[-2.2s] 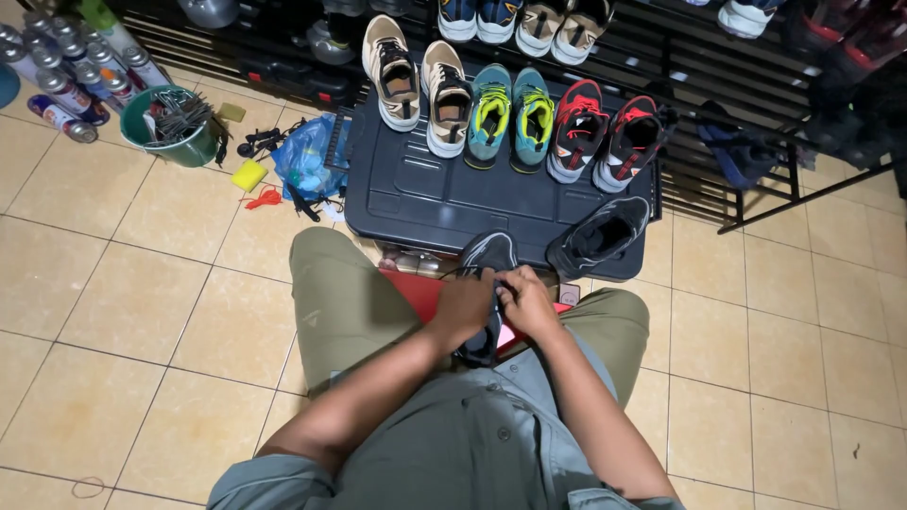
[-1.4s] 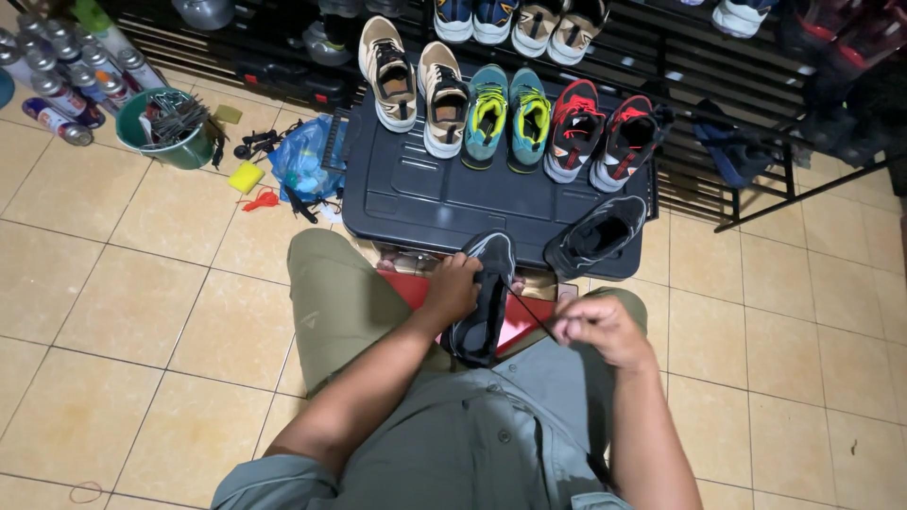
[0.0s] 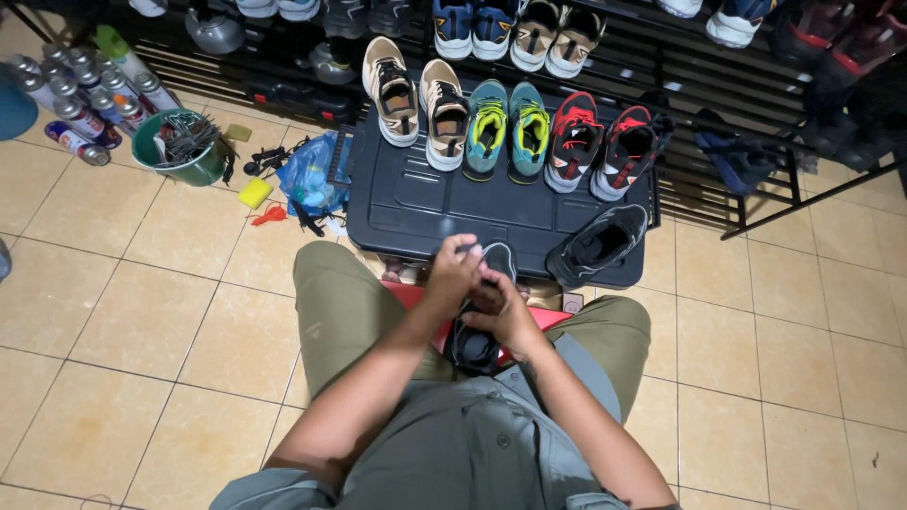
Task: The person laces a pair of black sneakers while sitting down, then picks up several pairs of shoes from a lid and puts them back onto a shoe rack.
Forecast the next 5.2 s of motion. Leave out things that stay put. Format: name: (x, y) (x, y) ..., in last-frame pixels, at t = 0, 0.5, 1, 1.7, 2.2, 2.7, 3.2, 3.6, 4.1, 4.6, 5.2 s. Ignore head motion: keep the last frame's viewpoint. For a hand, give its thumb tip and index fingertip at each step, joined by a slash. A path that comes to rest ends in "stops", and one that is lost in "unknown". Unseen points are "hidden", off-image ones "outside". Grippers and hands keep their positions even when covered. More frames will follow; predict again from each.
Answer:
black shoelace: (483, 285) (508, 332) (513, 334) (500, 308) (482, 286) (480, 290) (504, 303) (595, 306) (600, 313) (601, 313) (549, 308)
left hand: (475, 248)/(472, 239) (439, 239)/(430, 229) (458, 271)/(453, 266) (492, 304)/(470, 283) (483, 300)/(472, 287) (472, 286)/(477, 284) (477, 297)/(472, 288) (474, 297)/(471, 291) (504, 332)/(495, 336) (503, 349)/(501, 349) (386, 256)/(366, 234)
right hand: (460, 322)/(478, 272) (551, 340)/(543, 339) (530, 281)/(527, 279) (489, 283)/(491, 273) (482, 285)/(479, 274) (481, 293)/(482, 291) (543, 272)/(544, 280) (798, 333)/(802, 337) (740, 299)/(744, 294) (722, 296)/(733, 285) (655, 284)/(655, 274)

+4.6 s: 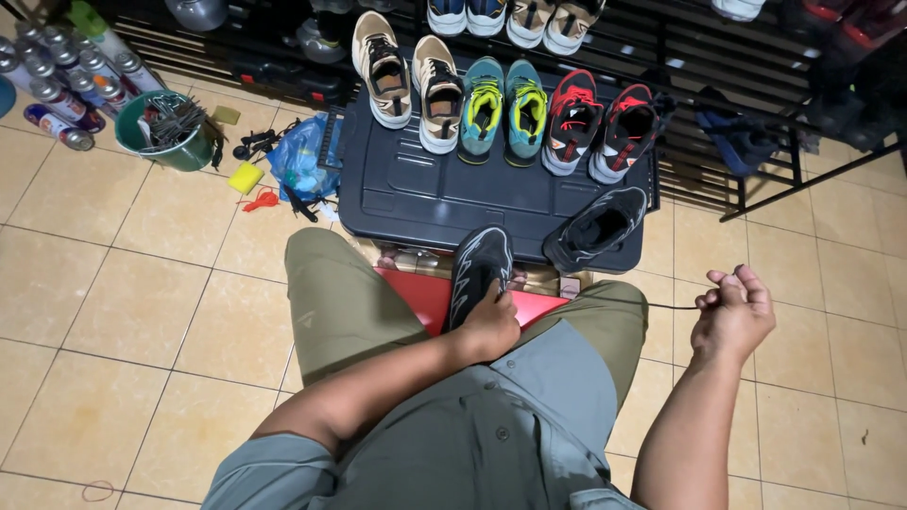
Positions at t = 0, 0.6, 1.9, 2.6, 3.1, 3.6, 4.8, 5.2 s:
black shoelace: (602, 299) (549, 294) (486, 274) (540, 314) (572, 313) (516, 304) (580, 316) (582, 315)
left hand: (503, 336)/(500, 335) (382, 243)/(362, 220) (486, 250)/(485, 253) (468, 281)/(464, 274) (487, 252)/(488, 244) (448, 228)/(443, 215) (472, 318)/(468, 280) (473, 317)/(470, 278)
right hand: (727, 281)/(738, 270) (658, 269)/(658, 259) (491, 284)/(493, 280) (615, 318)/(600, 314) (478, 308)/(485, 281) (556, 324)/(549, 328) (482, 278)/(482, 266) (480, 274)/(477, 261)

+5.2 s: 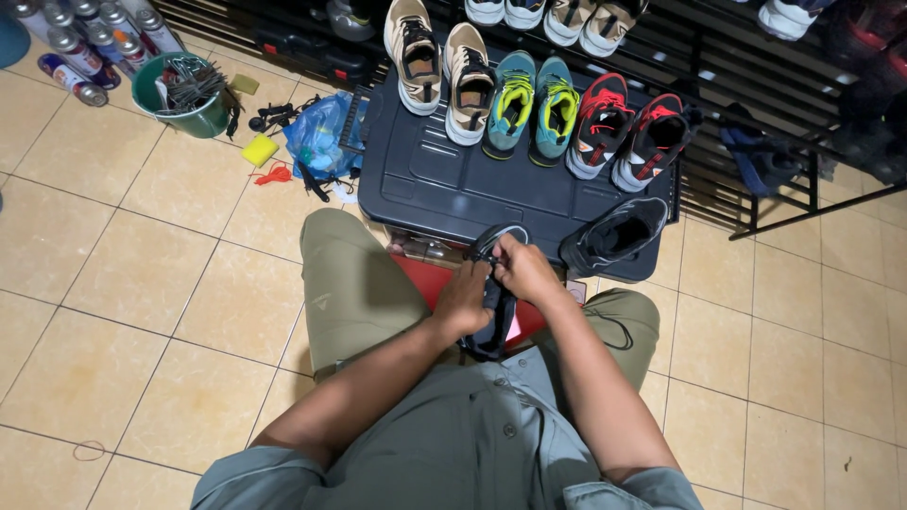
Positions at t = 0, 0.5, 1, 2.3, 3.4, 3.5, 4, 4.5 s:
black shoelace: (598, 320) (599, 321) (598, 320) (573, 314) (527, 294) stops
left hand: (487, 312)/(488, 273) (490, 303)/(492, 270) (481, 288)/(487, 275) (502, 321)/(498, 318) (513, 297)/(517, 301) (500, 269)/(501, 265) (488, 329)/(490, 299) (497, 303)/(498, 300)
right hand: (498, 270)/(497, 256) (500, 272)/(494, 264) (494, 283)/(495, 283) (612, 260)/(616, 243) (540, 285)/(537, 281) (550, 287)/(547, 284) (531, 293)/(527, 292) (534, 287)/(531, 284)

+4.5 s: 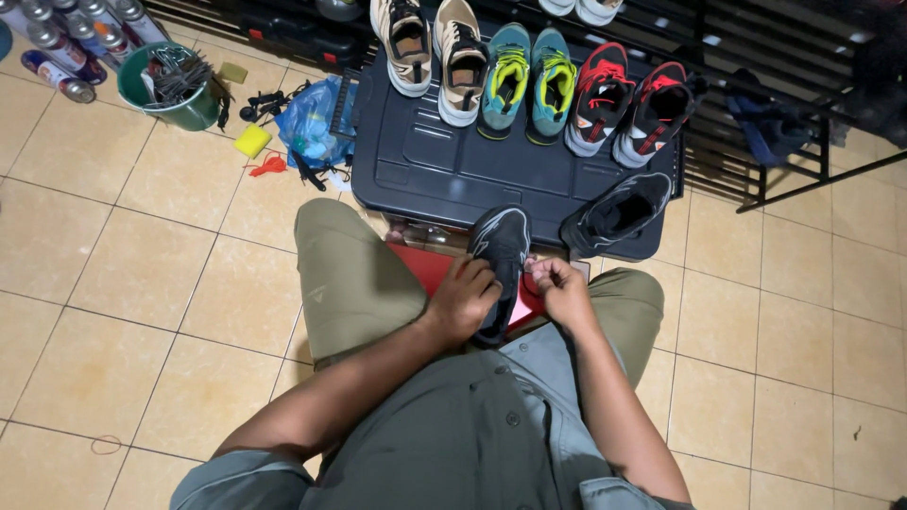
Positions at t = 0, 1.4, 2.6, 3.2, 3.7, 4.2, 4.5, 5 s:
black shoelace: (524, 280) (514, 274) (522, 278) (495, 269) (501, 259) (496, 256) (494, 256) (488, 268)
left hand: (495, 290)/(497, 287) (509, 277)/(506, 281) (486, 267)/(488, 254) (477, 206)/(471, 195) (507, 305)/(485, 270) (497, 303)/(484, 266) (497, 302)/(487, 266) (480, 279)/(488, 262)
right hand: (534, 272)/(531, 269) (516, 273)/(514, 272) (544, 276)/(542, 269) (520, 316)/(516, 310) (509, 259)/(513, 255) (502, 260)/(507, 244) (501, 265)/(504, 247) (499, 273)/(500, 270)

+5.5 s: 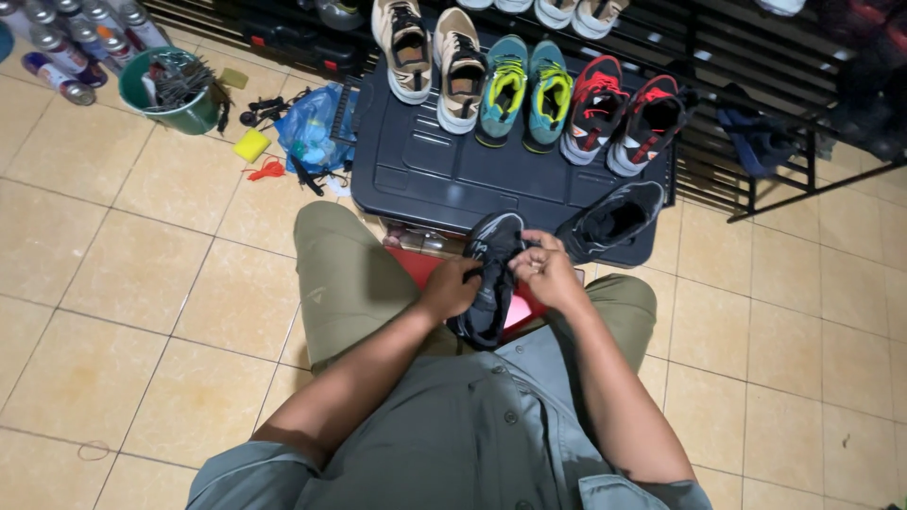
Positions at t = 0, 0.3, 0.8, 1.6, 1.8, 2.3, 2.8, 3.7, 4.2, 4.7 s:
black shoelace: (497, 264) (486, 270) (485, 270) (521, 246) (516, 246) (475, 260) (500, 283) stops
left hand: (477, 275)/(484, 264) (479, 277)/(483, 265) (477, 280)/(483, 266) (532, 246)/(546, 224) (515, 224)/(518, 234) (485, 207)/(485, 203) (495, 275)/(498, 273) (502, 280)/(500, 276) (505, 276)/(502, 272) (502, 270)/(500, 269)
right hand: (517, 270)/(515, 266) (486, 285)/(483, 282) (488, 278)/(488, 277) (554, 242)/(553, 244) (537, 231)/(532, 231) (488, 291)/(490, 281) (507, 305)/(512, 301) (506, 306)/(509, 302) (525, 280)/(523, 276) (514, 281)/(515, 275)

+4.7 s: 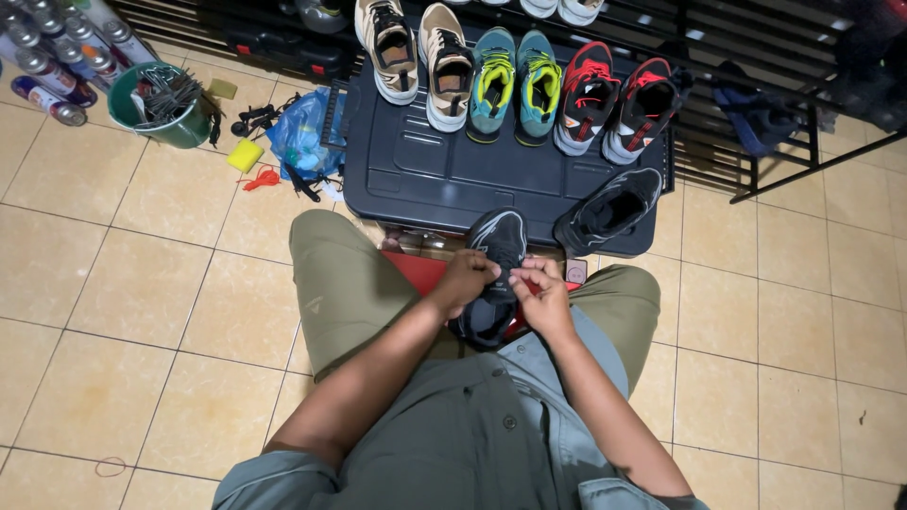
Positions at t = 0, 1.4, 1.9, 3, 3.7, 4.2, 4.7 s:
black shoelace: (503, 276) (559, 303) (564, 305) (498, 276) stops
left hand: (499, 268)/(498, 266) (535, 271)/(530, 268) (500, 246)/(512, 231) (519, 310)/(486, 290) (499, 292)/(500, 285) (506, 291)/(507, 285) (502, 269)/(501, 268)
right hand: (512, 278)/(513, 272) (658, 319)/(657, 318) (640, 313)/(637, 314) (518, 288)/(520, 281) (516, 286)/(514, 274) (515, 284)/(515, 271) (514, 285)/(512, 280)

